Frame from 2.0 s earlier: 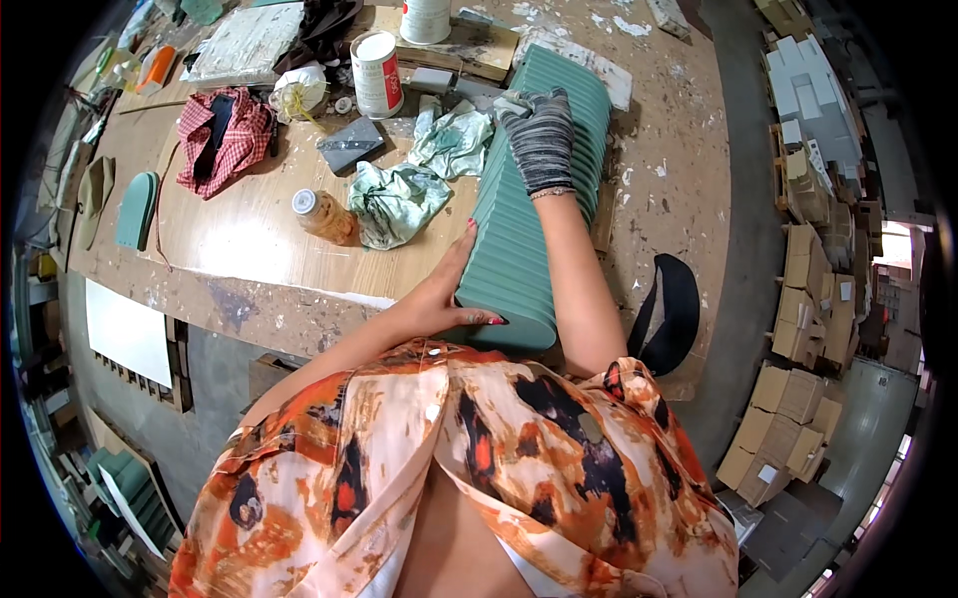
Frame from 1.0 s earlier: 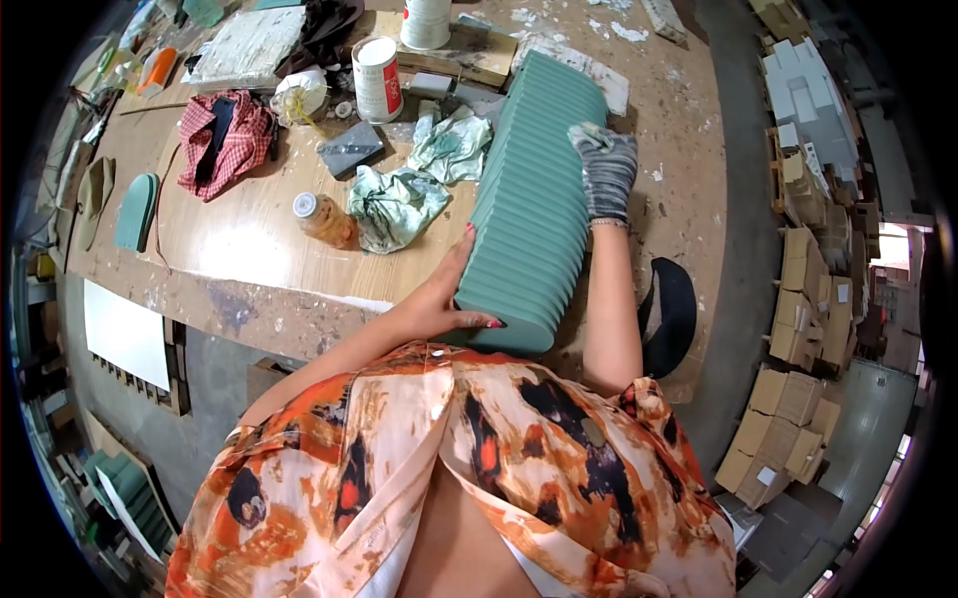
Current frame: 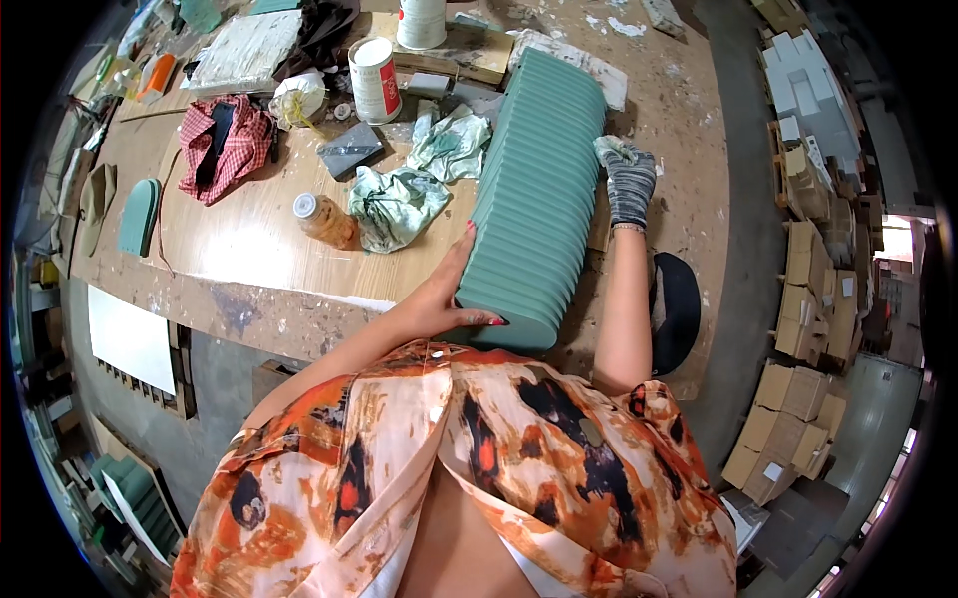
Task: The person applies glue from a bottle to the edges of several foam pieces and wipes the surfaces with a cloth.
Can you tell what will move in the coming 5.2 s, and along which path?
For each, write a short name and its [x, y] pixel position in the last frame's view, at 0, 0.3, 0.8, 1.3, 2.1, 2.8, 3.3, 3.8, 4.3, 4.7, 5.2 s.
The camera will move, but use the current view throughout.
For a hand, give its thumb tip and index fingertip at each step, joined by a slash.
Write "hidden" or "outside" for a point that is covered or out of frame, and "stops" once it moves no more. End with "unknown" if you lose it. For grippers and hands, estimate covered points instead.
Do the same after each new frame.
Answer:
small folded green-stained pad: [608, 148] [610, 139] [518, 89] [561, 106] [599, 122] [509, 81] [610, 134] [579, 100] [518, 71] [582, 97] [616, 129]
right hand: [595, 144]/[603, 141] [600, 135]/[605, 131] [511, 90]/[522, 82] [554, 107]/[559, 100] [591, 121]/[592, 116] [499, 87]/[507, 81] [599, 132]/[602, 129] [570, 94]/[573, 92] [500, 76]/[518, 69] [570, 97]/[576, 94] [607, 124]/[608, 119]

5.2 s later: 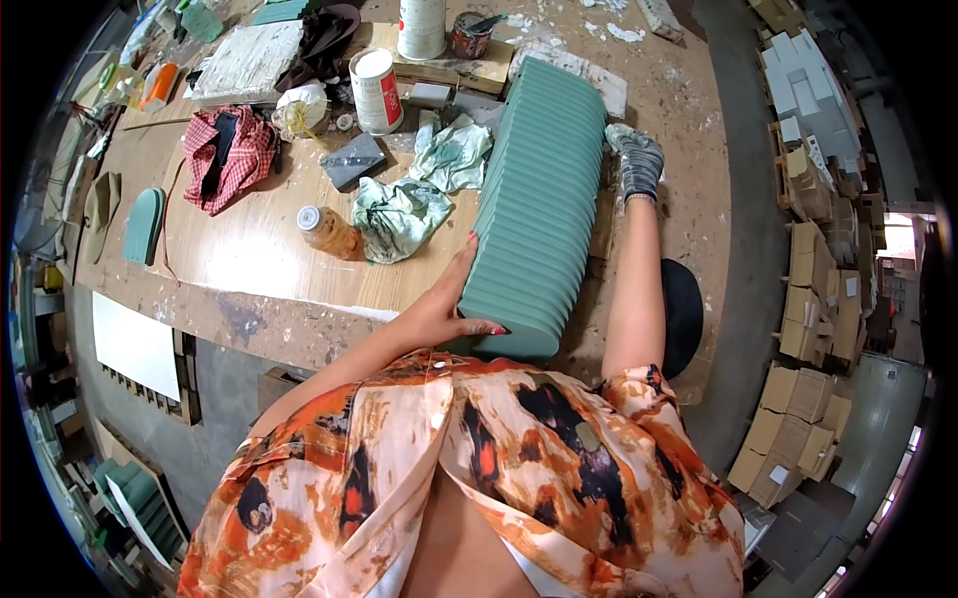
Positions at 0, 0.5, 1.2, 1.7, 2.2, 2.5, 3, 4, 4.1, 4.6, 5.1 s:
small folded green-stained pad: [617, 136] [549, 83] [573, 96] [585, 96] [526, 69] [599, 108] [608, 112] [525, 60] [531, 58] [523, 58] [615, 109]
right hand: [607, 131]/[609, 127] [540, 86]/[550, 83] [558, 94]/[564, 93] [576, 93]/[583, 92] [514, 73]/[525, 63] [589, 106]/[593, 104] [597, 110]/[598, 106] [522, 66]/[529, 56] [527, 66]/[535, 60] [525, 57]/[530, 53] [606, 103]/[609, 99]

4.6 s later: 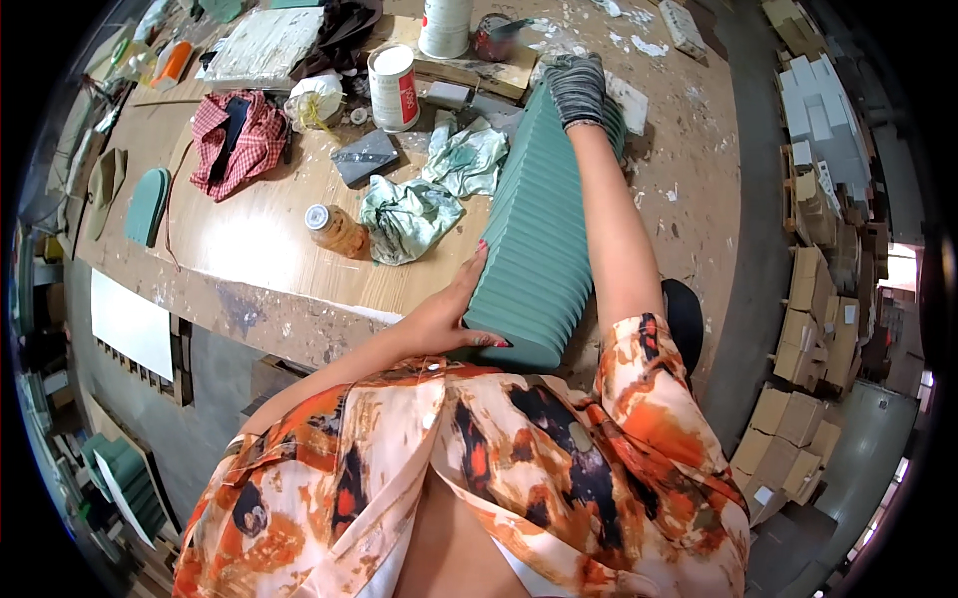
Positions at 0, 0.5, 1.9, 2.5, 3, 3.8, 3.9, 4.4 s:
small folded green-stained pad: [551, 66] [638, 126] [550, 58] [639, 120] [575, 67] [565, 69] [559, 67] [573, 66]
right hand: [553, 65]/[559, 61] [629, 120]/[633, 116] [550, 59]/[565, 53] [641, 114]/[645, 115] [565, 68]/[575, 63] [566, 79]/[561, 67] [563, 80]/[558, 69] [574, 77]/[570, 65]

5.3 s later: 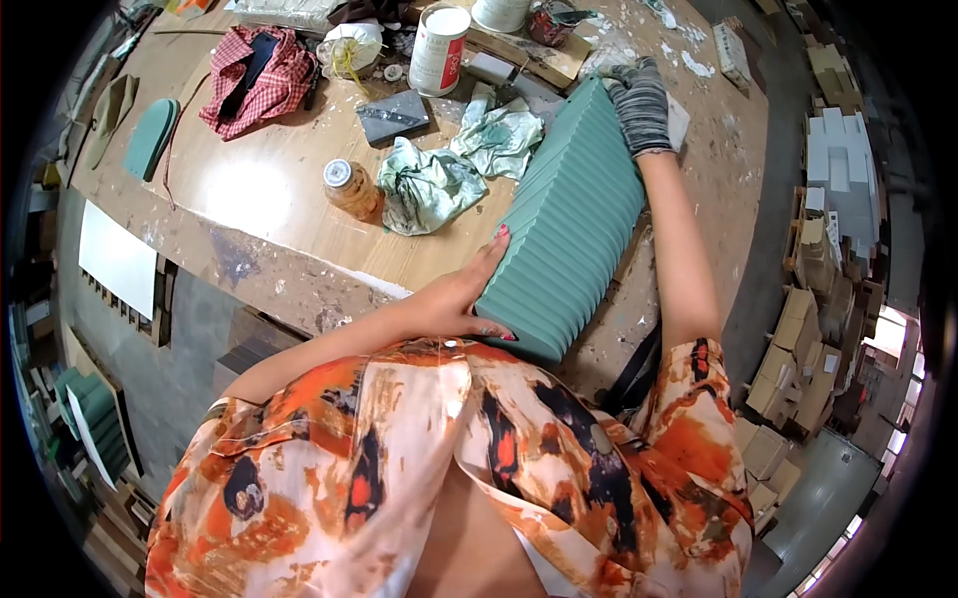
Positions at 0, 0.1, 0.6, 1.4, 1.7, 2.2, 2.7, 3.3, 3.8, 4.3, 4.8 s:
small folded green-stained pad: [614, 70] [624, 79] [625, 80] [634, 290] [602, 297] [583, 290] [616, 218] [616, 222] [579, 183] [592, 181] [576, 178]
right hand: [611, 80]/[610, 68] [618, 89]/[617, 77] [619, 89]/[621, 78] [635, 294]/[633, 278] [612, 301]/[609, 285] [586, 296]/[584, 281] [604, 226]/[623, 211] [603, 225]/[617, 213] [570, 188]/[587, 176] [571, 183]/[585, 169] [574, 184]/[584, 180]

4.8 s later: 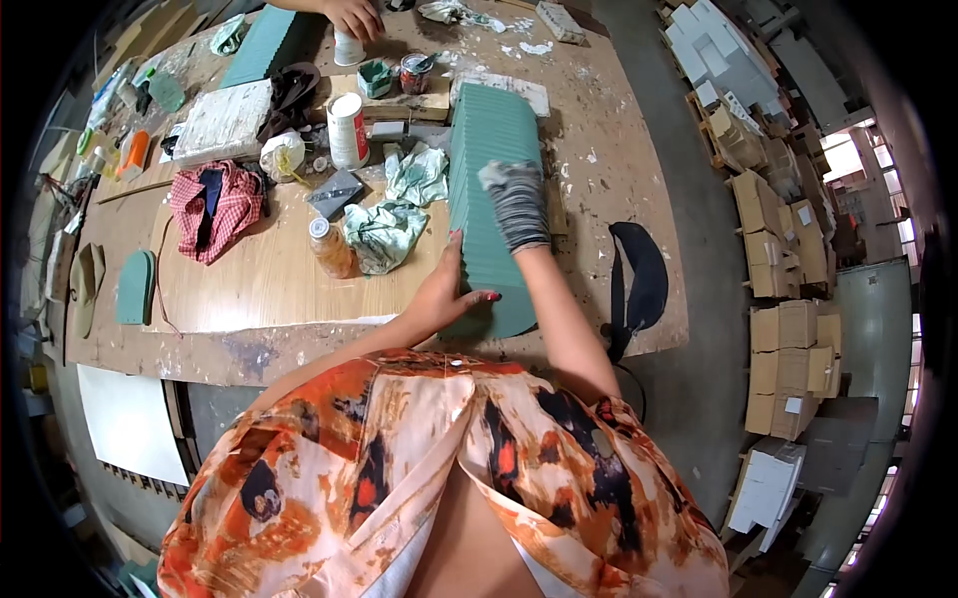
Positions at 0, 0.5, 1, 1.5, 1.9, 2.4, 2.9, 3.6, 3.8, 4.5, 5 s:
small folded green-stained pad: [493, 175] [542, 191] [458, 168] [445, 181] [490, 189] [559, 227] [563, 261] [517, 276] [464, 294] [546, 301] [478, 286]
right hand: [494, 179]/[499, 173] [537, 186]/[538, 186] [456, 178]/[461, 163] [443, 187]/[448, 176] [481, 193]/[488, 186] [554, 223]/[555, 221] [569, 260]/[560, 255] [506, 294]/[527, 267] [460, 310]/[471, 278] [534, 311]/[551, 293] [473, 304]/[480, 273]

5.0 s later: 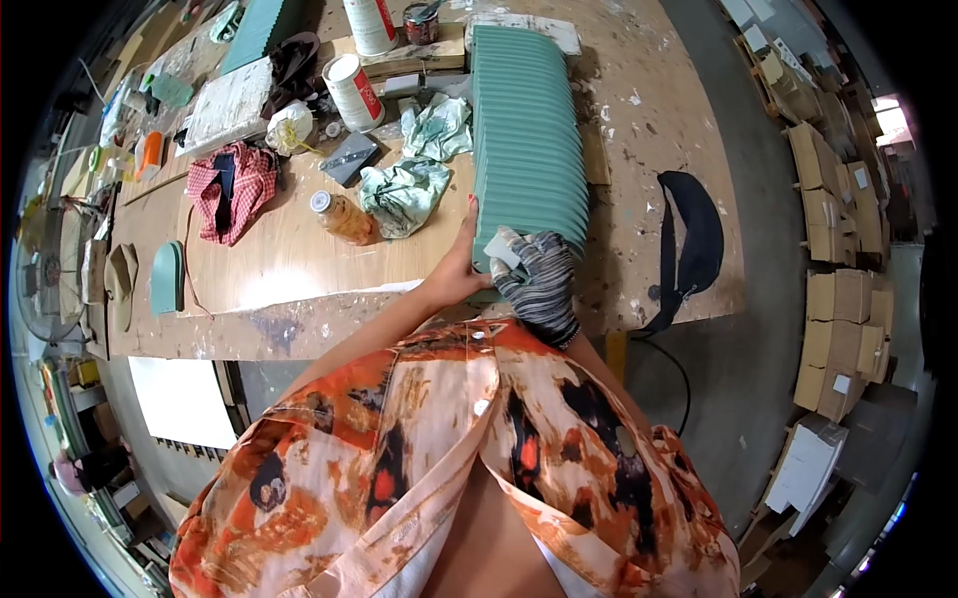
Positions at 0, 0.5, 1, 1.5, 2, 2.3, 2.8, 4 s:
small folded green-stained pad: [504, 247] [472, 251] [473, 264] [476, 262] [488, 259] [566, 256] [580, 263] [554, 233]
right hand: [500, 267]/[505, 232] [471, 272]/[468, 241] [472, 282]/[467, 262] [476, 277]/[471, 262] [488, 276]/[487, 253] [548, 269]/[560, 246] [563, 274]/[582, 258] [546, 243]/[560, 224]

